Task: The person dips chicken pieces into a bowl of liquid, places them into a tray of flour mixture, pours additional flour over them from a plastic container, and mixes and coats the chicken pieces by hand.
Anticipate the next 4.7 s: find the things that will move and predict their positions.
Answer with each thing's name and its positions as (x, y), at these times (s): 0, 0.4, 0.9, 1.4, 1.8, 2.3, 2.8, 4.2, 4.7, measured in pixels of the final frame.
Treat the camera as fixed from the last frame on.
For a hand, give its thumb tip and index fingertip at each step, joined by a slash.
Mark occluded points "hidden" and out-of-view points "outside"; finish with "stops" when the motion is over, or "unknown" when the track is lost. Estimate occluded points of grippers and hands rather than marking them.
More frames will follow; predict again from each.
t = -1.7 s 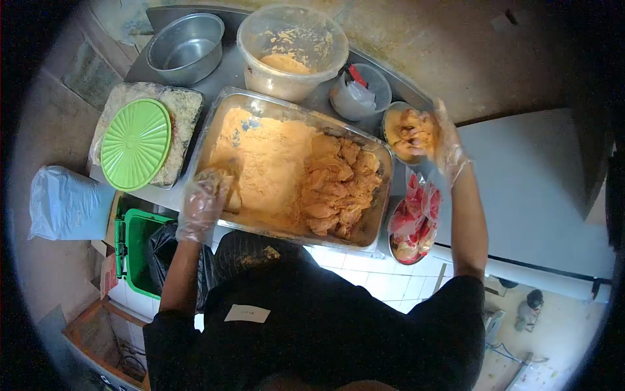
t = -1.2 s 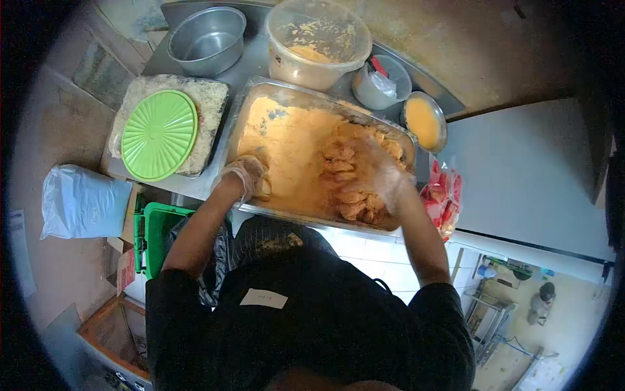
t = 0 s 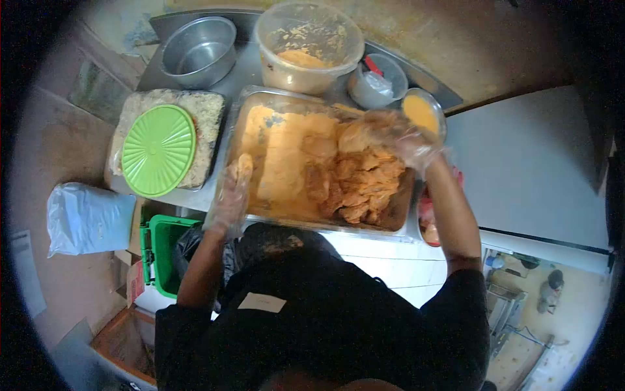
large translucent plastic flour tub: (308, 47) (308, 47) (308, 47) (308, 47) (308, 47) (308, 47) (308, 47) (352, 81) (375, 109)
single marinated chicken piece: (355, 136) (436, 110) (426, 120) (422, 123) (414, 116) (437, 111) (448, 117) hidden hidden
left hand: (252, 176)/(256, 167) (256, 189)/(259, 179) (254, 186)/(251, 179) (255, 181)/(251, 182) (259, 182)/(254, 179) (251, 188)/(250, 181) (251, 185)/(251, 171) (307, 78)/(306, 66) (361, 125)/(368, 118)
right hand: (367, 133)/(363, 129) (436, 114)/(435, 108) (428, 120)/(434, 116) (417, 126)/(418, 122) (430, 116)/(427, 110) (452, 103)/(453, 100) (455, 116)/(453, 109) (454, 82)/(428, 69) (457, 130)/(437, 113)

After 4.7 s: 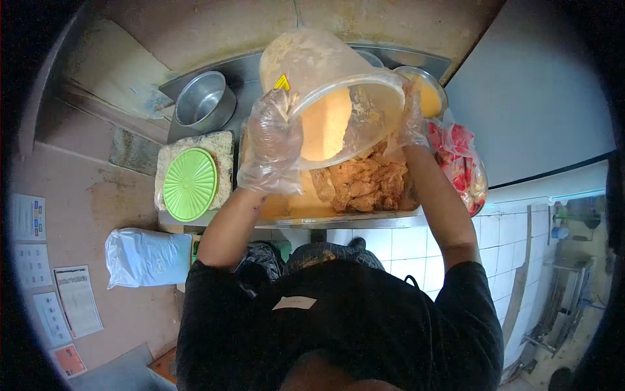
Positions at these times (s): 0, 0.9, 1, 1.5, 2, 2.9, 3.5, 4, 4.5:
large translucent plastic flour tub: (330, 96) (350, 67) (352, 65) (364, 59) (357, 61) (280, 54) (277, 73) stops
heap of seasoned chicken pieces: (369, 182) (369, 182) (369, 182) (369, 182) (369, 182) (369, 182) (369, 182) (366, 174) (346, 175)
left hand: (292, 110)/(290, 103) (311, 131)/(307, 135) (312, 126)/(309, 128) (321, 118)/(319, 120) (318, 117)/(314, 121) (232, 71)/(234, 71) (236, 91)/(240, 97) (252, 172)/(238, 163) (266, 147)/(260, 144)
right hand: (415, 79)/(391, 74) (439, 98)/(422, 71) (442, 87)/(425, 64) (459, 83)/(432, 62) (443, 81)/(422, 66) (483, 109)/(456, 92) (393, 167)/(402, 173) (364, 183)/(366, 166) (382, 181)/(385, 169)

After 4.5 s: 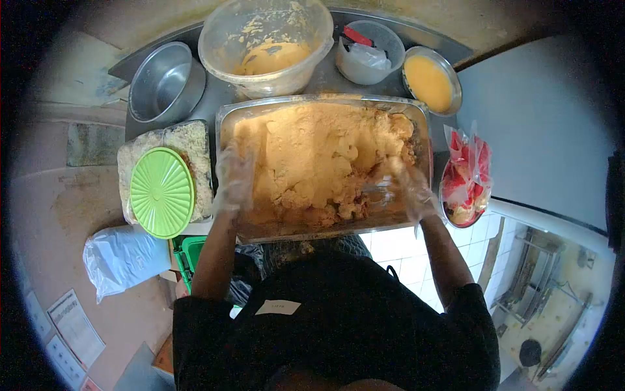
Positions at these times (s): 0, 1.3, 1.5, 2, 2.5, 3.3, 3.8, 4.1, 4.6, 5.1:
heap of seasoned chicken pieces: (344, 168) (335, 169) (332, 172) (335, 174) (331, 171) (326, 169) (319, 174) (330, 173) (345, 173) (325, 177)
left hand: (254, 150)/(244, 141) (282, 130)/(281, 133) (284, 138)/(284, 136) (263, 165)/(257, 160) (279, 152)/(282, 156) (278, 135)/(280, 137) (252, 155)/(266, 143) (284, 141)/(291, 135) (343, 161)/(324, 145) (297, 161)/(301, 155)
right hand: (388, 184)/(390, 167) (354, 118)/(355, 115) (346, 129)/(346, 123) (400, 190)/(398, 177) (356, 185)/(347, 178) (340, 120)/(334, 122) (384, 175)/(374, 150) (385, 190)/(386, 170) (403, 178)/(404, 170) (346, 181)/(342, 171)

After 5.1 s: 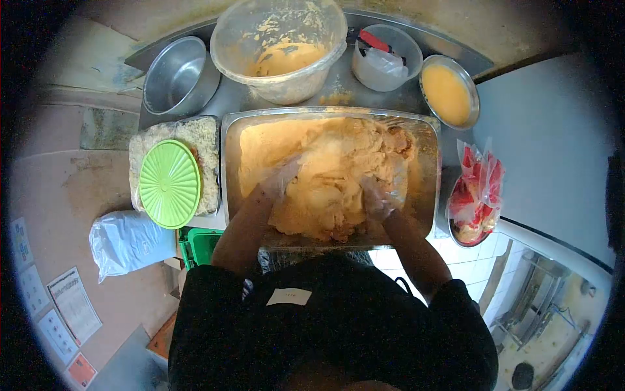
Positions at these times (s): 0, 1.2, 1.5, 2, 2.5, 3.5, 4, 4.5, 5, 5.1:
heap of seasoned chicken pieces: (334, 182) (330, 184) (331, 182) (330, 185) (333, 180) (339, 175) (335, 182) (348, 182) (323, 178) (322, 177)
left hand: (305, 164)/(311, 158) (292, 154)/(290, 153) (289, 150)/(297, 158) (253, 150)/(262, 150) (285, 147)/(298, 140) (274, 164)/(281, 158) (309, 172)/(315, 171) (343, 183)/(344, 176) (273, 152)/(268, 146) (271, 151)/(267, 146)
right hand: (355, 188)/(351, 177) (393, 160)/(390, 147) (372, 163)/(367, 161) (391, 139)/(389, 135) (358, 150)/(349, 133) (383, 170)/(379, 156) (362, 172)/(357, 160) (417, 176)/(416, 157) (355, 163)/(350, 153) (353, 162)/(347, 152)

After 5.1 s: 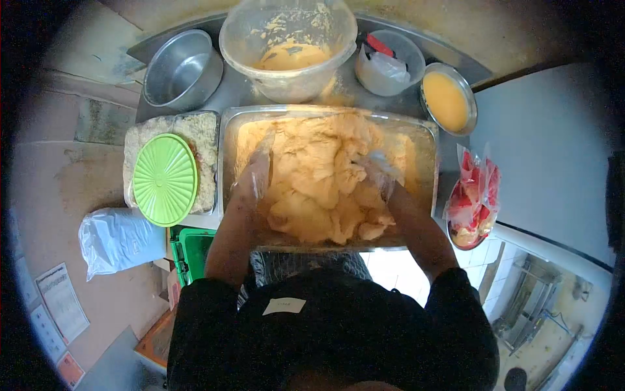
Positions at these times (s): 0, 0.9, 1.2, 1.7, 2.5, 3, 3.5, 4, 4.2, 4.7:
heap of seasoned chicken pieces: (322, 178) (327, 173) (335, 187) (329, 181) (335, 179) (335, 191) (322, 179) stops
left hand: (272, 149)/(268, 144) (293, 140)/(296, 136) (318, 170)/(318, 147) (289, 144)/(298, 144) (309, 152)/(314, 146) (272, 173)/(265, 168) (287, 153)/(292, 151) (279, 186)/(289, 182) (311, 180)/(323, 178) (317, 166)/(314, 140)
right hand: (354, 164)/(347, 155) (370, 136)/(358, 135) (409, 169)/(413, 152) (349, 139)/(344, 146) (377, 134)/(366, 135) (392, 189)/(397, 183) (360, 161)/(352, 155) (367, 207)/(369, 192) (360, 206)/(357, 192) (340, 181)/(337, 161)

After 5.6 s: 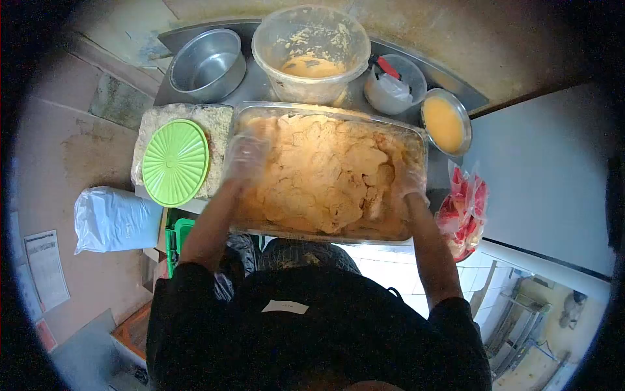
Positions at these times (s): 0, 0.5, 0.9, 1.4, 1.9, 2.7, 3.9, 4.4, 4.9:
left hand: (279, 145)/(272, 135) (311, 143)/(322, 153) (267, 159)/(268, 158) (299, 163)/(304, 158) (276, 134)/(283, 137) (282, 156)/(282, 135) (313, 135)/(318, 132) (292, 197)/(278, 173) (310, 180)/(313, 182)
right hand: (393, 164)/(396, 149) (357, 179)/(352, 168) (379, 188)/(363, 174) (356, 182)/(348, 170) (371, 140)/(368, 131) (391, 172)/(394, 160) (366, 139)/(354, 133) (368, 214)/(373, 187) (345, 219)/(339, 195)

